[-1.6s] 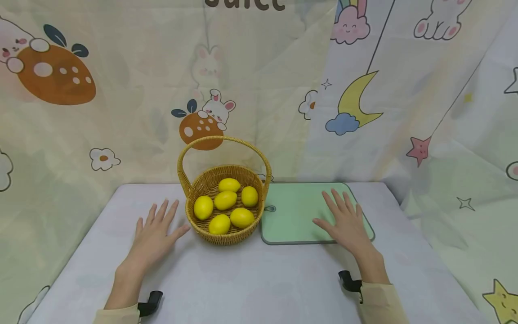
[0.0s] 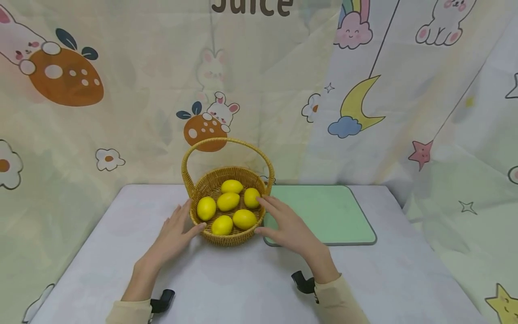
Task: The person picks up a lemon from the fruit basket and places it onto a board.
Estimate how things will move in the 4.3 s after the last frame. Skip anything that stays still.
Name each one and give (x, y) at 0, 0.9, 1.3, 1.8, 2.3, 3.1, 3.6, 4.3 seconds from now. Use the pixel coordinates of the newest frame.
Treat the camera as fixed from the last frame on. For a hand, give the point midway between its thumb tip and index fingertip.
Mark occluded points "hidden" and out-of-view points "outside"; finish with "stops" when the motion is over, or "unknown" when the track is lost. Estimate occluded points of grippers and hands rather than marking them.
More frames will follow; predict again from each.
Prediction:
yellow lemon: (244, 219) (244, 219) (240, 218) (239, 219) (238, 217) (245, 205) (267, 195) (295, 190)
right hand: (258, 214) (236, 214) (235, 217) (239, 216) (238, 219) (241, 206) (264, 195) (293, 190)

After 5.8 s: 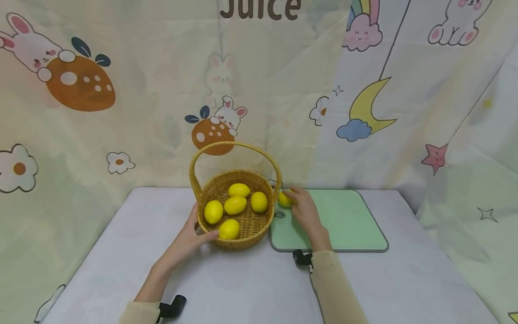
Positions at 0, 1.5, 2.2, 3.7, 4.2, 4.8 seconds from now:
right hand: (292, 198) (289, 182) (236, 216) (230, 232) (230, 234) (237, 226)

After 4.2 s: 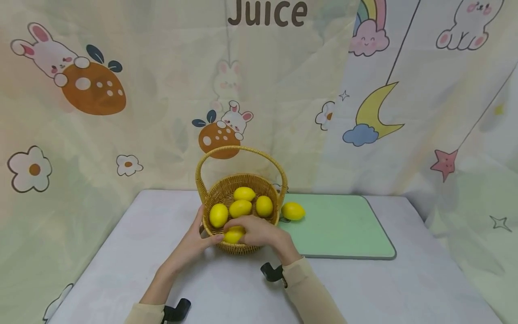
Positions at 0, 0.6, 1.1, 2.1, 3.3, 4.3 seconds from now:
yellow lemon: (234, 235) (242, 228) (262, 218) (296, 220) (296, 220) (297, 227)
right hand: (235, 237) (242, 229) (260, 222) (297, 220) (301, 217) (291, 207)

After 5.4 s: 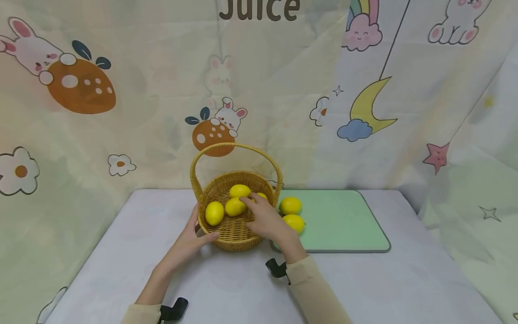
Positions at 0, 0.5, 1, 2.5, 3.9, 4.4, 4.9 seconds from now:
yellow lemon: (261, 198) (258, 200) (251, 209) (272, 206) (288, 235) (289, 232) (292, 233)
right hand: (245, 211) (251, 211) (250, 214) (269, 209) (290, 236) (292, 231) (295, 228)

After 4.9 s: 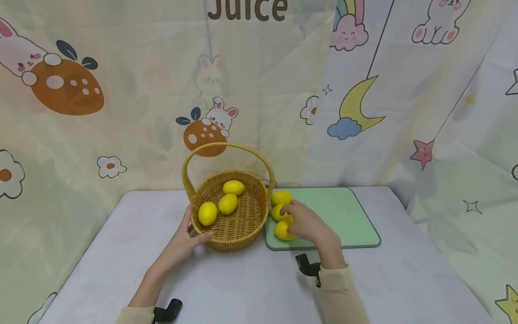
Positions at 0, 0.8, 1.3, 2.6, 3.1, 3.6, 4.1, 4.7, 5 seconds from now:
yellow lemon: (228, 203) (228, 203) (228, 203) (224, 216) (229, 225) (229, 225) (235, 218) (266, 203) (290, 194)
right hand: (287, 225) (247, 218) (233, 220) (225, 220) (230, 226) (226, 228) (230, 222) (261, 207) (284, 196)

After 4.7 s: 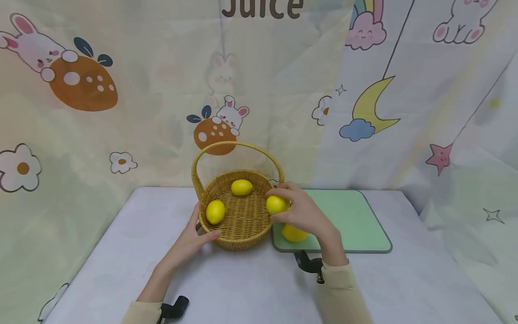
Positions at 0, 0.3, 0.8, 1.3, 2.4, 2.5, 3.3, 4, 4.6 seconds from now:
yellow lemon: (276, 204) (300, 196) (314, 200) stops
right hand: (271, 208) (294, 197) (312, 200) (312, 199) (317, 191) (315, 189) (279, 198) (240, 213) (216, 216)

